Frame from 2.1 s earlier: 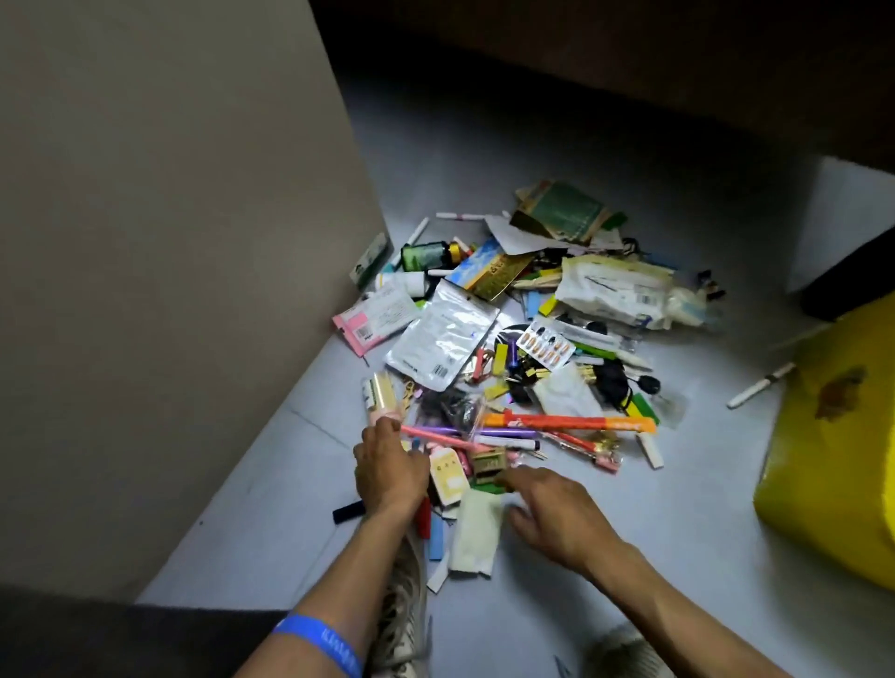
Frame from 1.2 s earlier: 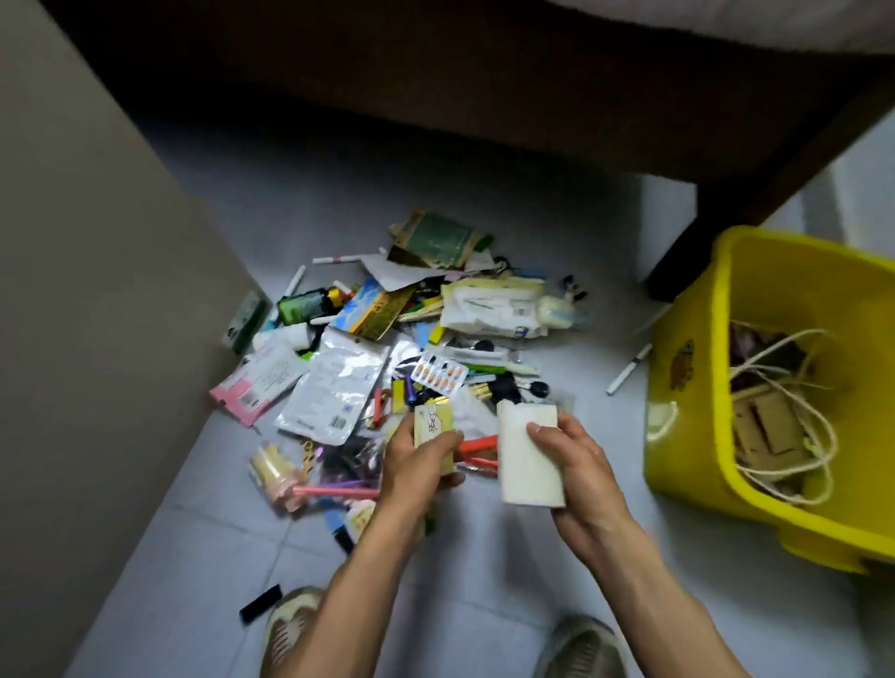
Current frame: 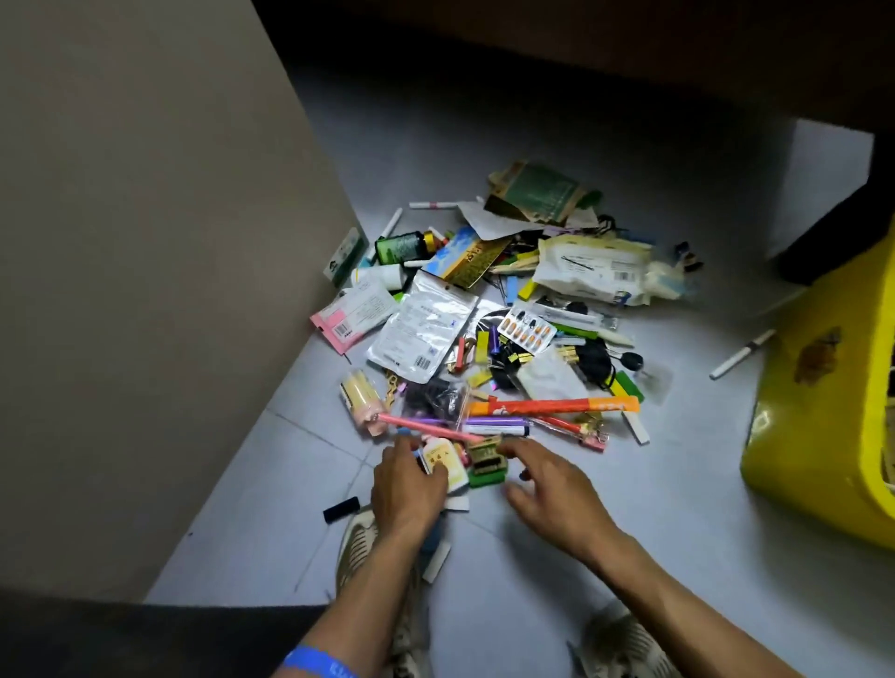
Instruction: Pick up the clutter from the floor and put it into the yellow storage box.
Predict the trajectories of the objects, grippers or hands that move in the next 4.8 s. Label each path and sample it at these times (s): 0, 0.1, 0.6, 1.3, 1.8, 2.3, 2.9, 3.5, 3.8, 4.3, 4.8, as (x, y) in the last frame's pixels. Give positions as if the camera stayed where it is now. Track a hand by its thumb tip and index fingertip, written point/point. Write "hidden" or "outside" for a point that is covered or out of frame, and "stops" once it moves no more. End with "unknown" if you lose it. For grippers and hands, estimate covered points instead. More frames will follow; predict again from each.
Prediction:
small white bottle with yellow label: (445, 464) (443, 459) (429, 451) (402, 435) (423, 438) (423, 422) (763, 295) outside outside hidden hidden
pink wrapped pen: (427, 428) (427, 428) (439, 429) (444, 435) (459, 456) (463, 451) (830, 329) (883, 382) outside outside hidden
long orange packet: (552, 407) (552, 407) (552, 407) (552, 407) (551, 415) (608, 474) outside outside outside (893, 395) (893, 395)
purple wrapped pen: (482, 421) (482, 421) (482, 421) (482, 421) (452, 433) (474, 411) outside outside outside outside hidden
white marker with black cap: (501, 431) (501, 431) (501, 431) (501, 431) (473, 438) (497, 430) outside outside outside outside hidden
green block: (487, 478) (487, 478) (482, 490) (501, 478) (509, 458) (518, 437) outside hidden hidden hidden hidden
yellow binder clip: hidden hidden hidden hidden hidden hidden (599, 529) (599, 529) (599, 529) (599, 529) (563, 532)
left hand: (441, 463)/(423, 442) (457, 457)/(424, 442) (454, 452)/(411, 433) (426, 445)/(410, 431) (456, 438)/(431, 436) (455, 430)/(437, 421) (839, 337)/(787, 318) outside (887, 334)/outside (470, 449)/(475, 443) (447, 549)/(458, 515)
right hand: (509, 482)/(491, 448) (499, 486)/(471, 448) (495, 494)/(498, 472) (495, 483)/(503, 472) (478, 446)/(499, 426) (515, 440)/(523, 434) outside outside outside (662, 458)/(662, 433) (566, 535)/(566, 518)

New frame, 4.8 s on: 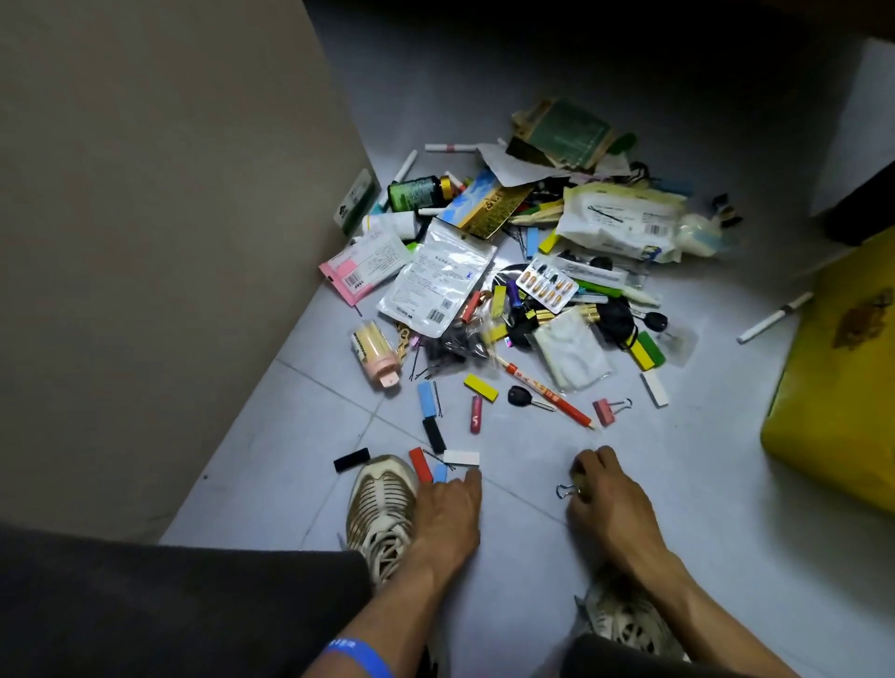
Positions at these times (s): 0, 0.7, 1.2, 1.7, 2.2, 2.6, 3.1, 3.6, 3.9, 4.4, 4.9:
black block: (351, 460) (351, 460) (361, 459) (396, 501) hidden hidden hidden hidden hidden hidden hidden
white block: hidden hidden hidden (366, 476) (369, 484) (371, 490) (374, 499) hidden hidden hidden hidden
blue block: (439, 472) (439, 472) (439, 472) (439, 472) (444, 475) (463, 476) (462, 453) (461, 433) (460, 421) hidden hidden
red block: (421, 466) (421, 466) (421, 466) (421, 466) (421, 466) (421, 466) (421, 466) (419, 460) (410, 460) (414, 408) (422, 409)
black block: (434, 435) (434, 435) (434, 435) (434, 435) (434, 435) (434, 435) (434, 435) (433, 430) (440, 419) (492, 380) (526, 421)
yellow block: (481, 387) (481, 387) (481, 387) (481, 387) (481, 387) (481, 387) (481, 387) (481, 387) (481, 387) (471, 384) (512, 402)
left hand: (457, 502)/(468, 470) (399, 490)/(404, 505) (357, 463)/(351, 444) (379, 470)/(385, 474) (394, 481)/(384, 487) (396, 489)/(390, 496) (405, 477)/(407, 488) (424, 449)/(411, 466) (405, 444)/(413, 451) (431, 397)/(418, 398) (435, 395)/(416, 386)
right hand: (577, 493)/(578, 478) (557, 536)/(549, 496) (487, 485)/(467, 461) (451, 460)/(452, 456) (431, 477)/(452, 479) (449, 469)/(434, 463) (452, 460)/(451, 460) (431, 437)/(447, 434) (433, 428)/(446, 423) (469, 380)/(483, 385) (504, 398)/(499, 395)

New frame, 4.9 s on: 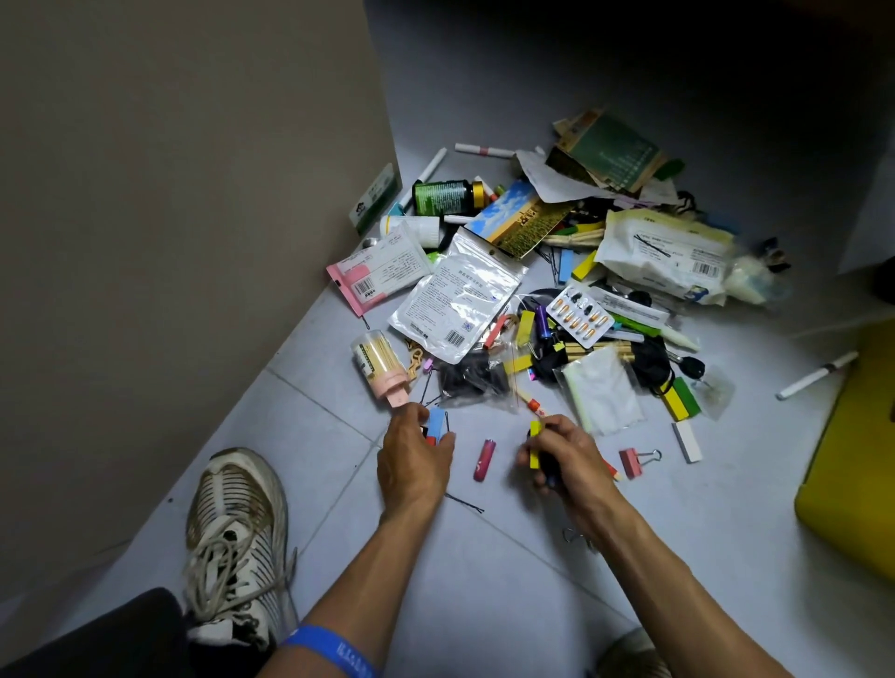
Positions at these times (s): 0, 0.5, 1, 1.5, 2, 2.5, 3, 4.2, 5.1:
red block: (431, 440) (435, 475) (472, 443) (496, 434) outside hidden hidden hidden hidden
black block: (550, 467) (522, 447) hidden hidden hidden hidden hidden hidden hidden
blue block: (435, 422) (447, 462) (471, 469) (495, 477) outside hidden hidden hidden hidden
yellow block: (534, 443) (559, 456) (589, 471) (620, 487) hidden hidden hidden hidden hidden
pink battery: (484, 460) (484, 460) (512, 468) (541, 476) hidden hidden hidden hidden hidden
red patterned pencil pack: (534, 407) (534, 407) (534, 418) (608, 460) outside outside hidden hidden hidden
black-headed key: hidden hidden (544, 434) (617, 427) hidden hidden hidden hidden hidden
yellow binder clip: (592, 534) (592, 534) (592, 534) (592, 534) (592, 534) (592, 534) (564, 551) hidden hidden
black hairpin: hidden hidden (402, 527) (402, 527) (402, 527) (402, 527) hidden (376, 516) (377, 518)
left hand: (448, 427)/(429, 415) (453, 457)/(465, 450) (488, 439)/(467, 437) (535, 447)/(542, 451) outside outside (421, 535)/(418, 529) (353, 532)/(360, 518) (372, 537)/(366, 541)
right hand: (530, 441)/(525, 438) (507, 450)/(508, 450) (540, 436)/(557, 438) (609, 438)/(606, 432) outside outside (571, 576)/(569, 550) (508, 540)/(495, 528) (477, 514)/(481, 514)

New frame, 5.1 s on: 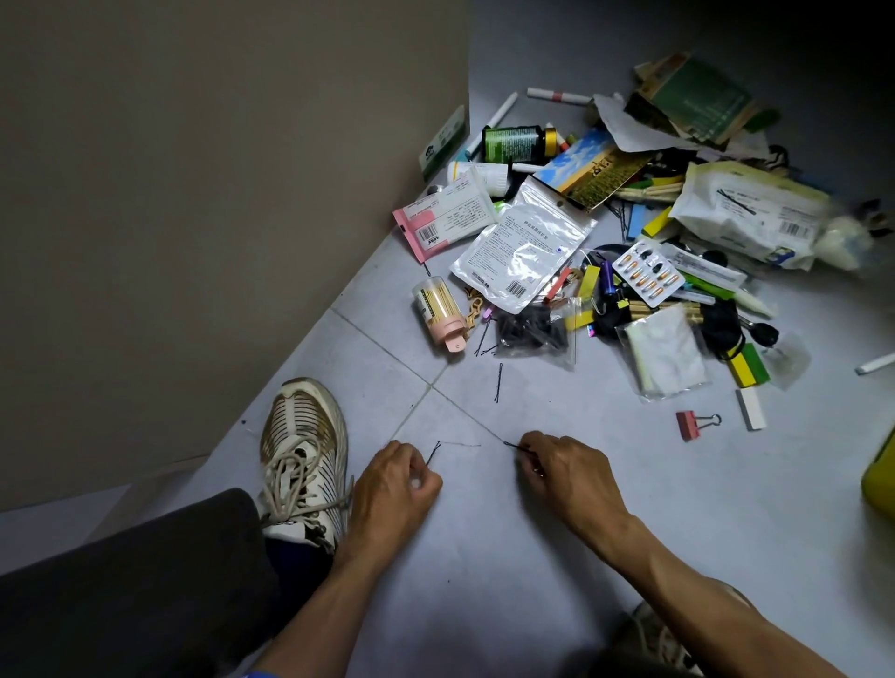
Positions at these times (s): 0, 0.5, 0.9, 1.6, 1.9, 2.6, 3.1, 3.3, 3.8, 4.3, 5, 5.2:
black hairpin: (516, 446) (522, 448) (527, 450) (535, 440) (530, 443) (532, 465) (540, 469) (543, 471) (551, 475) (552, 472) hidden hidden
black hairpin: (498, 383) (498, 383) (498, 383) (500, 375) (499, 387) (499, 388) (501, 424) (499, 430) (499, 436) (504, 460) hidden hidden
left hand: (427, 470)/(422, 473) (500, 431)/(497, 434) (489, 405)/(493, 407) (500, 386)/(495, 391) (497, 402)/(489, 406) (505, 403)/(492, 413) (503, 433)/(506, 437) (504, 433)/(505, 440) (507, 448)/(519, 452) (527, 469)/(535, 476) (615, 444)/(633, 438) (629, 441)/(646, 437)
right hand: (528, 459)/(532, 459) (488, 409)/(490, 417) (543, 413)/(542, 422) (569, 480)/(568, 472) (569, 486)/(564, 474) (553, 454)/(553, 454) (559, 523)/(553, 510) (562, 513)/(555, 499) (568, 491)/(574, 497) (552, 508)/(568, 499) (678, 426)/(690, 423) (714, 433)/(726, 441)

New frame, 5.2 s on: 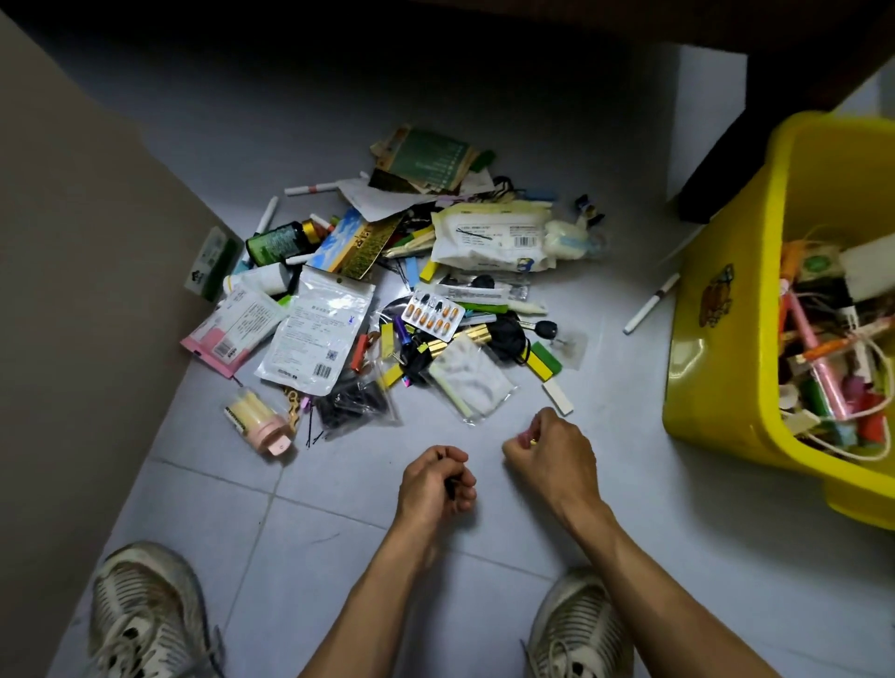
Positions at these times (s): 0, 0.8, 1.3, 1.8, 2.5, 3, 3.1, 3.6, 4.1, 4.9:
yellow binder clip: hidden hidden (587, 401) (616, 398) (685, 391) hidden hidden hidden hidden hidden
white block: (558, 397) hidden hidden (537, 373) hidden hidden hidden outside stops
yellow and green blocks: (541, 361) (543, 360) (572, 400) (565, 386) (630, 380) (733, 376) (759, 375) (872, 372) stops
clear bag with white cloth: (471, 377) (471, 377) (471, 377) (471, 377) (471, 377) (471, 377) (471, 377) (471, 377) (475, 372) (419, 365)
left hand: (456, 472)/(465, 463) (475, 435)/(483, 425) (481, 436)/(488, 427) (479, 437)/(487, 427) (583, 353)/(599, 356) (880, 290)/(835, 314) (801, 310)/(771, 324) (458, 390)/(464, 373) (461, 386)/(444, 364) (407, 367)/(390, 349)
right hand: (525, 433)/(537, 436) (538, 365)/(557, 350) (568, 401)/(594, 405) (555, 385)/(573, 392) (641, 372)/(663, 390) outside outside (697, 450)/(680, 423) (569, 403)/(561, 398) (508, 332)/(511, 328)

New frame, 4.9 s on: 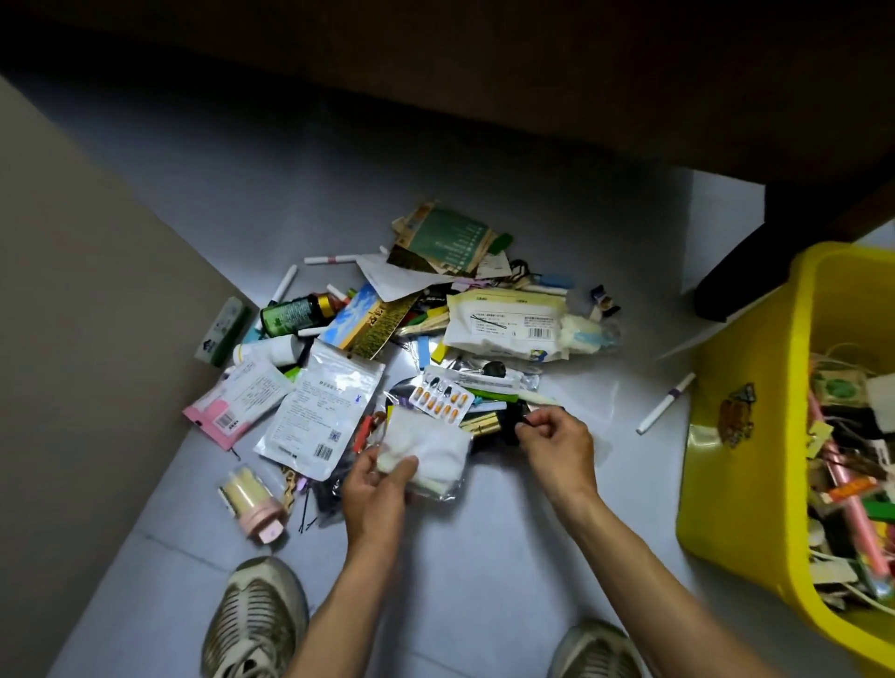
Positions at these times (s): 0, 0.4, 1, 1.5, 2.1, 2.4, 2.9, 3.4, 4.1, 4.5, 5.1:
clear bag with white cloth: (424, 452) (500, 389) (888, 450) stops
black fabric eye mask: (512, 421) (737, 452) outside outside stops
brass lock cylinder: (482, 425) (482, 425) (482, 425) (482, 425) (576, 458) outside (837, 464) stops
clear adhesive hook: (607, 440) (607, 440) (607, 440) (607, 440) (607, 440) (607, 440) (639, 434) hidden hidden hidden hidden
bunch of pill blister pack and small items: (441, 398) (441, 398) (441, 398) (441, 398) (441, 398) (441, 398) (441, 398) (441, 398) (450, 421) (455, 404) (470, 396)
left hand: (412, 461)/(396, 440) (493, 415)/(473, 393) (843, 439)/(779, 385) (560, 471)/(554, 444) (529, 452)/(540, 437) (616, 450)/(631, 436) (542, 451)/(549, 435) (450, 423)/(453, 362) (446, 454)/(414, 369) (443, 422)/(424, 385) (470, 415)/(452, 389)
right hand: (519, 429)/(522, 425) (724, 413)/(757, 415) outside (616, 474)/(604, 423) (591, 478)/(608, 473) outside (645, 439)/(657, 407) (565, 458)/(559, 446) (458, 444)/(477, 353) (464, 423)/(489, 347) (468, 425)/(463, 401)

